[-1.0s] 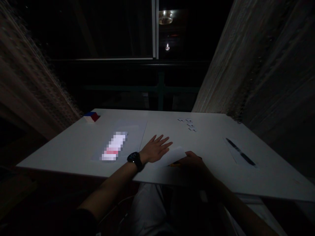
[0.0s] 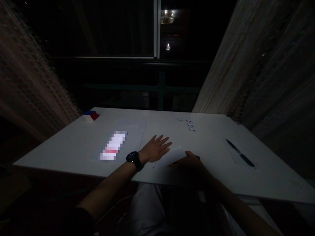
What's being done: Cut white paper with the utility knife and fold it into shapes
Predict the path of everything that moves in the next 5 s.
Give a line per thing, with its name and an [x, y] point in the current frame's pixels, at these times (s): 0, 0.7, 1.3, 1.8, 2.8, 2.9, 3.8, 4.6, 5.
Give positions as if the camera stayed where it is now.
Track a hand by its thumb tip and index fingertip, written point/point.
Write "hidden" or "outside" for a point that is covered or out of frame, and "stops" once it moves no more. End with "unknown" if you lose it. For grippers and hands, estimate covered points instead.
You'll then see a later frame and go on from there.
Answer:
yellow utility knife: [177, 163] [179, 163] [176, 169] [214, 150] [217, 150] [211, 149] [219, 140] [239, 148] [239, 148]
white paper strip: [172, 156] [172, 156] [172, 156] [172, 156] [176, 148] [176, 144] [209, 137] [231, 140] [233, 144]
black pen: [240, 153] [240, 153] [240, 153] [240, 153] [240, 153] [240, 153] [240, 153] [247, 143] [246, 143]
right hand: [178, 161]/[175, 161] [178, 164]/[175, 166] [179, 173]/[171, 169] [217, 157]/[214, 148] [214, 148]/[212, 145] [208, 148]/[205, 146] [218, 135]/[216, 136] [248, 144]/[246, 150] [246, 145]/[244, 151]

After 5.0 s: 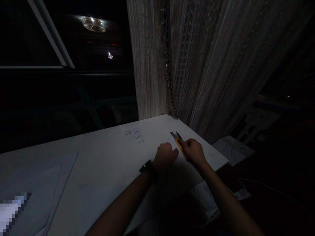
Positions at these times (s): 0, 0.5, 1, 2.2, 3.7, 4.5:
yellow utility knife: [180, 145] [184, 152] [180, 152] stops
white paper triangle: [97, 199] [98, 199] [110, 192] [121, 167] [120, 155] [122, 164]
white paper strip: [173, 145] [174, 150] [175, 156] stops
black pen: [181, 139] [176, 146] [169, 157] stops
left hand: [176, 149]/[173, 153] [117, 226]/[119, 201] outside/[118, 211] [94, 153]/[101, 155] [98, 160]/[100, 155] [103, 161]/[105, 157]
right hand: [182, 141]/[184, 145] [162, 152]/[165, 150] [109, 195]/[115, 186] [146, 167]/[152, 167] [122, 159]/[118, 155] [119, 163]/[126, 161]

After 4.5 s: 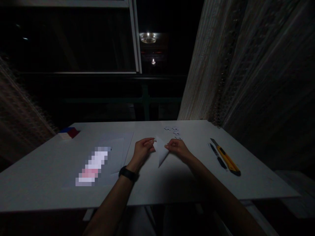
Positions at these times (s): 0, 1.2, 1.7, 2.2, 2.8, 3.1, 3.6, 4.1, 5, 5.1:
white paper triangle: [161, 151] [166, 150] [167, 149] [168, 149] [167, 148] [167, 148] [167, 147] [167, 147] [170, 154] [170, 154]
left hand: [155, 142]/[154, 140] [158, 143]/[155, 139] [159, 142]/[156, 140] [159, 143]/[157, 142] [157, 142]/[156, 141] [157, 142]/[155, 141] [157, 141]/[155, 141] [159, 144]/[157, 142] [163, 147]/[160, 144] [163, 147]/[160, 144]
right hand: [166, 147]/[169, 148] [164, 147]/[166, 138] [165, 146]/[165, 140] [166, 146]/[166, 140] [169, 139]/[169, 143] [169, 140]/[170, 142] [165, 146]/[166, 141] [165, 146]/[166, 141] [165, 145]/[165, 144] [165, 146]/[165, 145]

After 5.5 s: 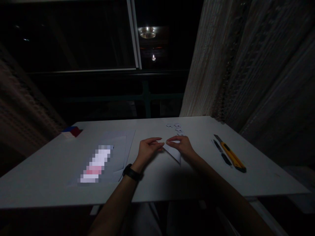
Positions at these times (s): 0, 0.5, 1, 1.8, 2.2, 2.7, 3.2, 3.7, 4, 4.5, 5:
white paper triangle: [173, 151] [173, 152] [171, 147] [170, 145] [169, 144] [168, 143] [163, 161] [159, 157] [157, 155] [156, 155] [153, 154]
left hand: [165, 144]/[162, 140] [165, 144]/[162, 142] [163, 142]/[161, 141] [160, 141]/[158, 140] [159, 140]/[157, 139] [158, 141]/[156, 140] [165, 150]/[161, 153] [160, 145]/[158, 150] [159, 145]/[156, 149] [158, 145]/[155, 149] [156, 143]/[153, 148]
right hand: [167, 143]/[168, 142] [167, 143]/[168, 142] [169, 140]/[169, 136] [171, 137]/[173, 142] [170, 138]/[172, 143] [170, 139]/[172, 144] [163, 154]/[169, 158] [164, 154]/[168, 159] [164, 155]/[168, 159] [163, 157]/[169, 161] [164, 158]/[169, 161]

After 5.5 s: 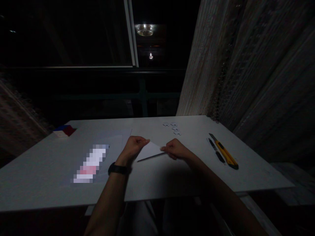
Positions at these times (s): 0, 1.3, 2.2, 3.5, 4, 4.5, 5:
white paper triangle: [150, 151] [158, 156] [157, 146] [171, 146] [164, 150] [161, 152] [158, 156]
left hand: [150, 140]/[148, 144] [158, 145]/[156, 150] [153, 137]/[154, 141] [156, 141]/[158, 142] [159, 142]/[158, 148] [159, 144]/[157, 149] [157, 145]/[153, 152]
right hand: [160, 147]/[170, 154] [160, 149]/[160, 150] [164, 139]/[164, 139] [174, 134]/[176, 136] [172, 136]/[174, 137] [169, 139]/[170, 142] [176, 148]/[173, 151]

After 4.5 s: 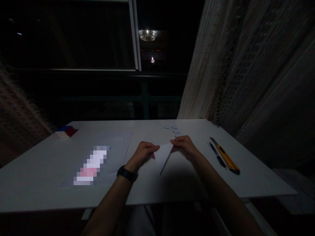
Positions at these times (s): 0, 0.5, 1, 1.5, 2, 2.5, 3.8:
white paper triangle: [163, 155] [159, 159] [159, 145] [163, 141] [166, 152] stops
left hand: [161, 147]/[159, 152] [158, 148]/[154, 154] [154, 139]/[155, 144] [160, 144]/[160, 147] [162, 148]/[163, 144] [160, 145]/[159, 145] [160, 146]/[157, 146]
right hand: [171, 142]/[172, 145] [178, 152]/[175, 154] [174, 142]/[167, 142] [169, 140]/[168, 144] [165, 145]/[170, 150] [165, 144]/[167, 150] [164, 148]/[163, 149]

